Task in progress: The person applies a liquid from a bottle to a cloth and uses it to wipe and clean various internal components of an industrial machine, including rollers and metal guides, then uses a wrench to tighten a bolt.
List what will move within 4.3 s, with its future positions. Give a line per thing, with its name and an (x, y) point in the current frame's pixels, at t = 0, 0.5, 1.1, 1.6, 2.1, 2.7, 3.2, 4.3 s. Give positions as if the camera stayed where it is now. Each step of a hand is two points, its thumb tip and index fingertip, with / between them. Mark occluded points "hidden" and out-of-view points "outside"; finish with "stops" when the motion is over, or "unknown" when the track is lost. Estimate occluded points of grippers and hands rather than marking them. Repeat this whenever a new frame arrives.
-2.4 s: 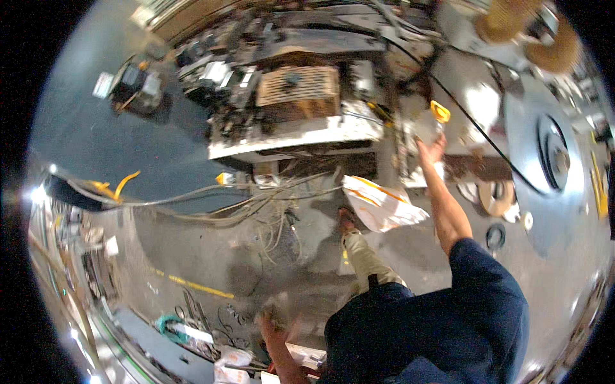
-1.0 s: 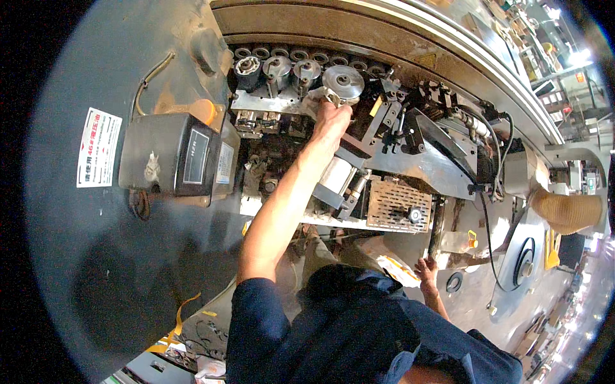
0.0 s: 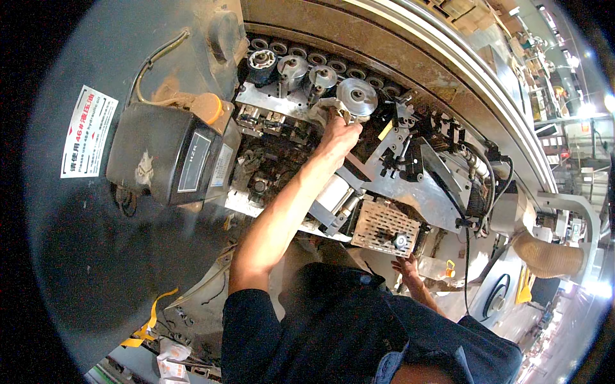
left hand: (357, 125)/(351, 109) (355, 126)/(350, 115) (354, 127)/(352, 114) (356, 128)/(354, 112) (356, 125)/(351, 114) (346, 118)/(340, 113) (340, 111)/(334, 109) (339, 109)/(340, 111)
right hand: (400, 255)/(403, 250) (396, 254)/(399, 249) (396, 251)/(396, 248) (401, 258)/(396, 243) (397, 255)/(395, 244) (382, 263)/(380, 252) (391, 261)/(387, 252) (395, 254)/(391, 248)

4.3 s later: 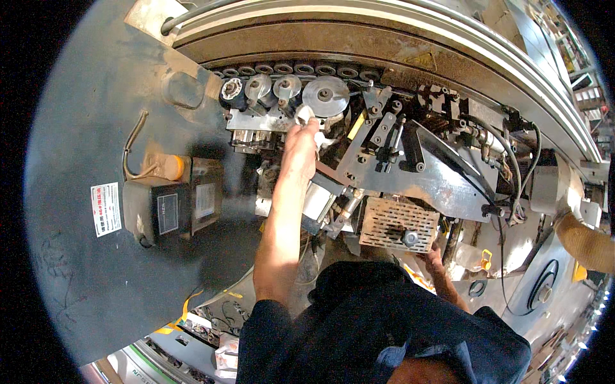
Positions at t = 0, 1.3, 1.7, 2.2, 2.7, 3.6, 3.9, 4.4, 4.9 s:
white cleaning cloth: (307, 120) (274, 143) (312, 117) (297, 138) (287, 193) (282, 207) (276, 188) (291, 211) (292, 192)
left hand: (312, 115)/(317, 115) (276, 146)/(280, 139) (331, 123)/(331, 119) (285, 132)/(288, 124) (276, 184)/(286, 166) (288, 205)/(279, 156) (289, 197)/(252, 146) (302, 220)/(295, 191) (268, 191)/(285, 171)
right hand: (427, 245)/(425, 238) (433, 281)/(432, 258) (424, 281)/(418, 261) (409, 270)/(407, 264) (297, 194)/(294, 146) (300, 196)/(280, 180) (298, 216)/(279, 172) (306, 207)/(302, 189) (314, 191)/(313, 183)

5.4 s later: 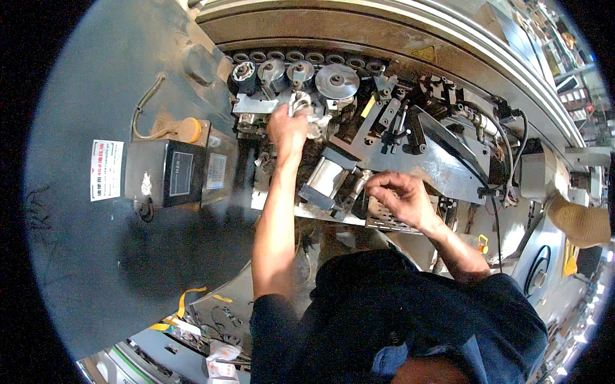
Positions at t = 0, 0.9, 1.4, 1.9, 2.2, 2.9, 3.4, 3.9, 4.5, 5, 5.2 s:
white cleaning cloth: (307, 112) (328, 112) (333, 118) (297, 105) (316, 96) (325, 103) (326, 105) (326, 106) (323, 101) (310, 102) (320, 103)
left hand: (298, 111)/(292, 111) (329, 118)/(329, 119) (323, 112)/(324, 112) (295, 105)/(296, 103) (320, 109)/(316, 105) (328, 118)/(326, 119) (327, 119)/(323, 114) (327, 117)/(323, 111) (328, 114)/(325, 113) (306, 113)/(306, 107) (323, 119)/(321, 116)
right hand: (372, 192)/(369, 186) (388, 200)/(385, 198) (389, 205)/(386, 202) (391, 202)/(388, 200) (392, 204)/(389, 203) (390, 208)/(389, 207) (390, 209)/(388, 208) (384, 209)/(383, 207) (381, 203)/(379, 202) (379, 212)/(377, 211) (387, 213)/(384, 212)

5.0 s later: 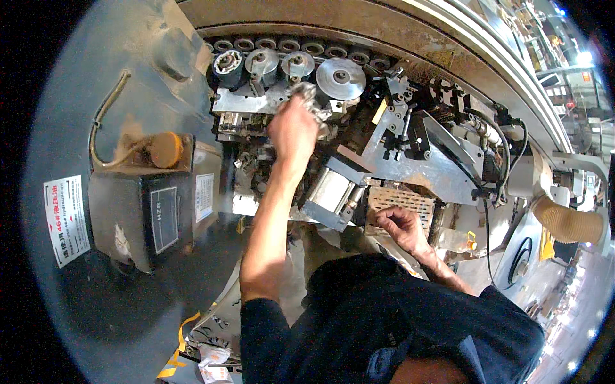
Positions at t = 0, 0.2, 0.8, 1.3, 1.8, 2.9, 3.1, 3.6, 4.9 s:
white cleaning cloth: (307, 99) (318, 100) (323, 97) (336, 117) (323, 95) (329, 105) (332, 115) (320, 108) (318, 107)
left hand: (303, 112)/(302, 104) (321, 118)/(317, 115) (331, 121)/(329, 118) (328, 118)/(326, 120) (322, 110)/(319, 109) (330, 121)/(329, 115) (319, 105)/(319, 98) (313, 111)/(310, 97) (312, 110)/(318, 103)
right hand: (380, 221)/(377, 219) (387, 221)/(384, 219) (394, 233)/(392, 230) (392, 232)/(391, 228) (392, 234)/(391, 229) (387, 244)/(385, 241) (387, 243)/(384, 239) (386, 242)/(384, 240) (379, 242)/(375, 239)

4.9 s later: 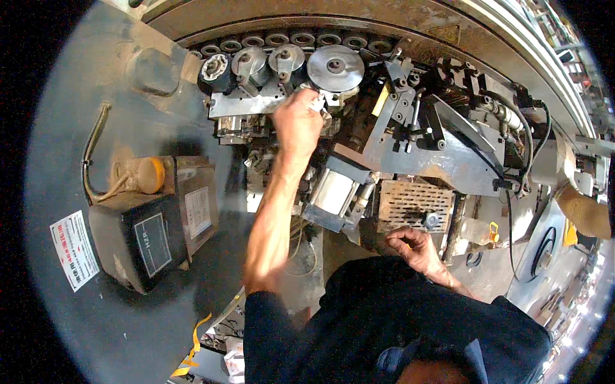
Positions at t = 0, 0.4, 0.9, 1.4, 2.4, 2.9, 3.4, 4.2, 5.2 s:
white cleaning cloth: (316, 101) (319, 99) (320, 103) (320, 107) (314, 106) (292, 196) (301, 210) (282, 85) (290, 87)
left hand: (310, 105)/(315, 96) (310, 103)/(316, 95) (311, 103)/(317, 95) (310, 109)/(313, 101) (302, 124)/(307, 115) (286, 200)/(265, 157) (317, 242)/(292, 222) (292, 98)/(276, 80) (294, 96)/(289, 88)
right hand: (392, 240)/(389, 236) (389, 241)/(387, 236) (388, 248)/(386, 242) (391, 246)/(389, 240) (399, 228)/(398, 220) (312, 189)/(297, 153) (310, 227)/(303, 193) (306, 70)/(275, 51) (312, 67)/(291, 48)

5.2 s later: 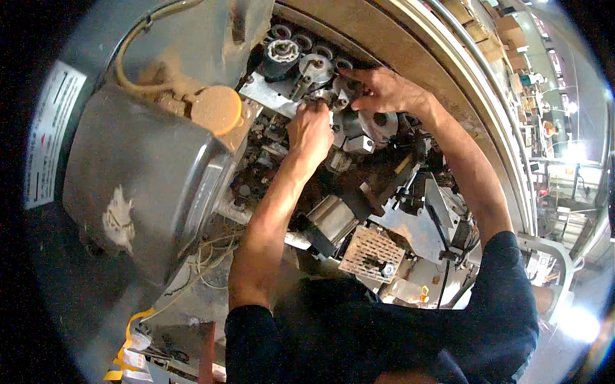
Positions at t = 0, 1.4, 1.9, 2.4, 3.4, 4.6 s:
white cleaning cloth: (324, 113) (332, 118) (323, 131) (322, 111) (333, 118) (397, 255)
left hand: (323, 123)/(322, 113) (320, 124)/(320, 124) (319, 127)/(318, 128) (324, 123)/(322, 119) (326, 120)/(326, 118) (379, 249)/(394, 238)
right hand: (356, 109)/(347, 82) (360, 109)/(344, 77) (357, 113)/(348, 79) (358, 114)/(348, 81) (355, 114)/(340, 79) (419, 289)/(421, 246)

